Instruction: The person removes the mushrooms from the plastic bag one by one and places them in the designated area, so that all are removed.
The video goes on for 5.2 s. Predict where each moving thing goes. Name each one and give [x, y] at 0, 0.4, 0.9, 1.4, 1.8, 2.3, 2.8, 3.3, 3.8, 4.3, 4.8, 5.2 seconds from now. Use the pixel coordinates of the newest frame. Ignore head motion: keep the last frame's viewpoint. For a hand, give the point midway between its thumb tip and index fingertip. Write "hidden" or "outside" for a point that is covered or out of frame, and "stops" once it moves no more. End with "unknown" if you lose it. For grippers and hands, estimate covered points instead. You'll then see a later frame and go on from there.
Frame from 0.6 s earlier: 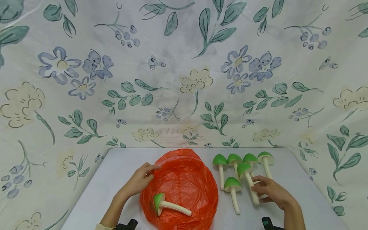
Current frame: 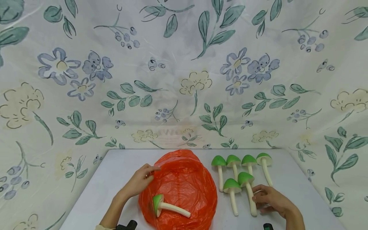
green-capped toy mushroom: [169, 206] [169, 206] [169, 206] [169, 206] [169, 206] [169, 206] [169, 206] [169, 206] [169, 206] [168, 207] [170, 202] [170, 198]
right hand: [241, 193] [242, 195] [245, 196] [242, 190] [230, 181] [204, 179] [176, 180] [170, 196] [168, 203] [168, 206] [170, 201] [172, 199]

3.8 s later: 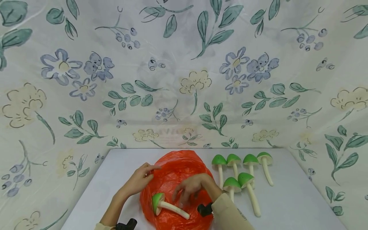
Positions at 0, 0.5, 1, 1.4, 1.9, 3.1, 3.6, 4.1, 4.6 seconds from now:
green-capped toy mushroom: [168, 206] [168, 205] [170, 201] [170, 197] [173, 194] [192, 181] [204, 179] [218, 178] [250, 175]
right hand: [169, 201] [168, 204] [171, 200] [172, 197] [176, 195] [194, 186] [206, 185] [219, 185] [246, 184]

